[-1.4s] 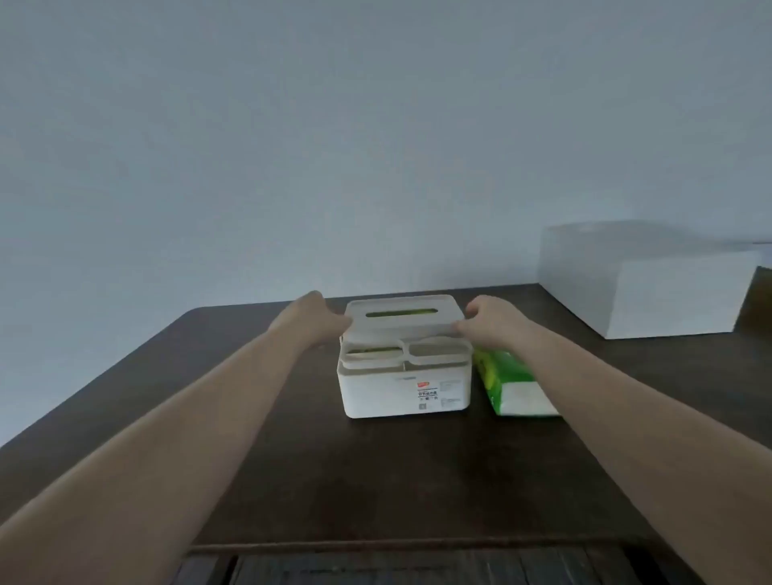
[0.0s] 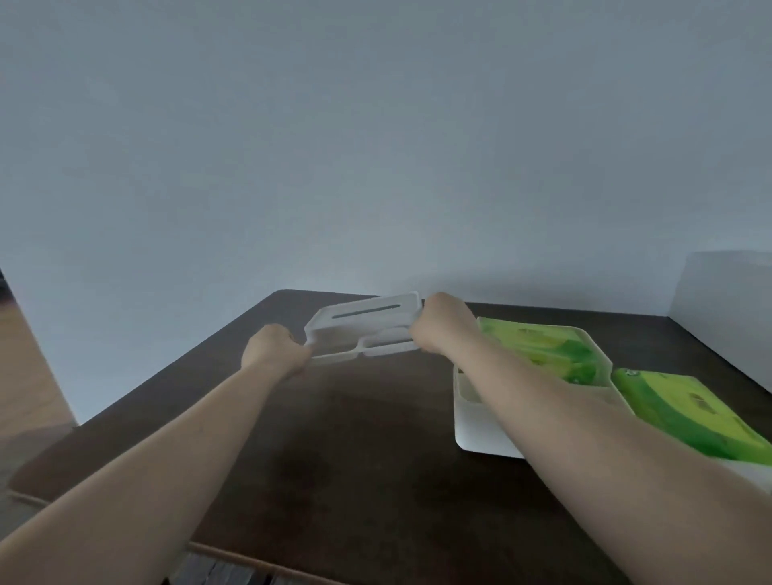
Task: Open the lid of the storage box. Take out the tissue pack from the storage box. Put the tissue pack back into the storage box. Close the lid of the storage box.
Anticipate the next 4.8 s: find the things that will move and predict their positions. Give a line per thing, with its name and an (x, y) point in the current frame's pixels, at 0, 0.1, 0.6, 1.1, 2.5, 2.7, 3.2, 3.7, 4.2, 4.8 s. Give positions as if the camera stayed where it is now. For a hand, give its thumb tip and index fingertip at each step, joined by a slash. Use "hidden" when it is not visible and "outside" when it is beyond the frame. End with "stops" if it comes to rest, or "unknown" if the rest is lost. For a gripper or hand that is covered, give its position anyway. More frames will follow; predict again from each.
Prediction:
white slotted box lid: (364, 326) (356, 338) (361, 368) (394, 375) (394, 375) (394, 375) (394, 375) (394, 375) (362, 366) (361, 366)
green tissue pack: (540, 347) (540, 347) (540, 347) (540, 347) (504, 254) (479, 290) (460, 312) (471, 318) stops
green tissue pack: (694, 416) (694, 416) (694, 416) (694, 416) (639, 303) (587, 303) (549, 325) (554, 351) (545, 355) (545, 355)
left hand: (308, 338)/(296, 367) (294, 356)/(291, 379) (288, 392)/(297, 400) (375, 347)/(376, 357) (464, 244)/(466, 261) (454, 287)/(456, 288) (435, 335)/(435, 329) (414, 327)/(414, 332) (319, 358)/(320, 333) (293, 380)/(301, 385)
right hand: (427, 326)/(424, 334) (416, 339)/(416, 339) (416, 372)/(419, 382) (488, 322)/(495, 343) (612, 320)/(619, 252) (572, 333)/(556, 257) (549, 354)/(496, 298) (540, 371)/(507, 320) (444, 354)/(438, 358) (405, 364)/(408, 368)

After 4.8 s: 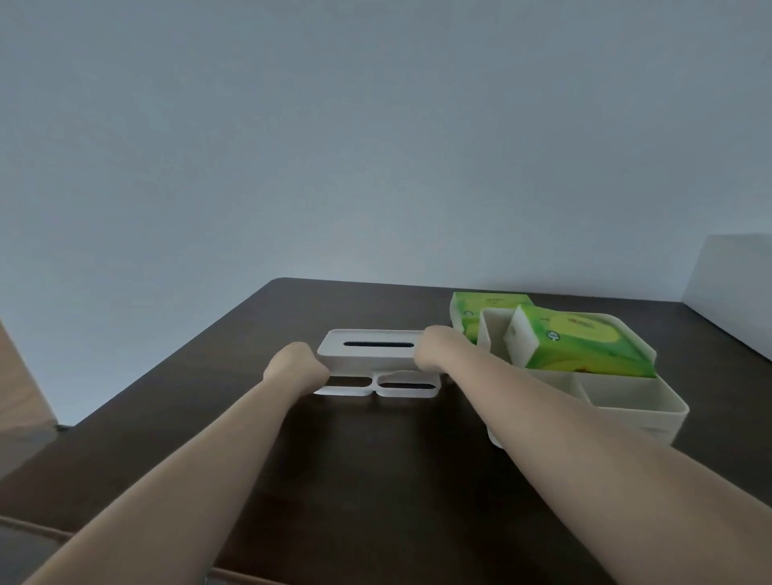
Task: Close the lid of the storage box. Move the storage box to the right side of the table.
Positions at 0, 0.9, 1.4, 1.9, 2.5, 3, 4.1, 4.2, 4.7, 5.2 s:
white slotted box lid: (376, 358) (520, 299) (586, 337) (570, 344) (564, 346) (555, 347) (562, 348) (564, 347) (629, 337) (680, 307)
white storage box: (585, 392) (585, 392) (585, 392) (585, 392) (585, 392) (585, 392) (576, 421) (576, 419) (640, 401) (685, 356)
green tissue pack: (581, 344) (581, 344) (581, 344) (581, 344) (581, 344) (581, 344) (596, 341) (600, 341) (675, 326) (717, 290)
left hand: (304, 375)/(311, 380) (428, 316)/(446, 305) (502, 337)/(506, 349) (499, 322)/(491, 335) (487, 332)/(482, 340) (499, 325)/(494, 314) (504, 379)/(484, 365) (486, 378)/(491, 372) (549, 362)/(555, 373) (601, 321)/(606, 332)
right hand: (427, 356)/(427, 360) (600, 284)/(616, 300) (668, 338)/(695, 339) (641, 334)/(644, 336) (632, 335)/(639, 338) (612, 334)/(606, 322) (601, 376)/(643, 322) (620, 388)/(658, 327) (727, 389)/(728, 392) (765, 351)/(759, 354)

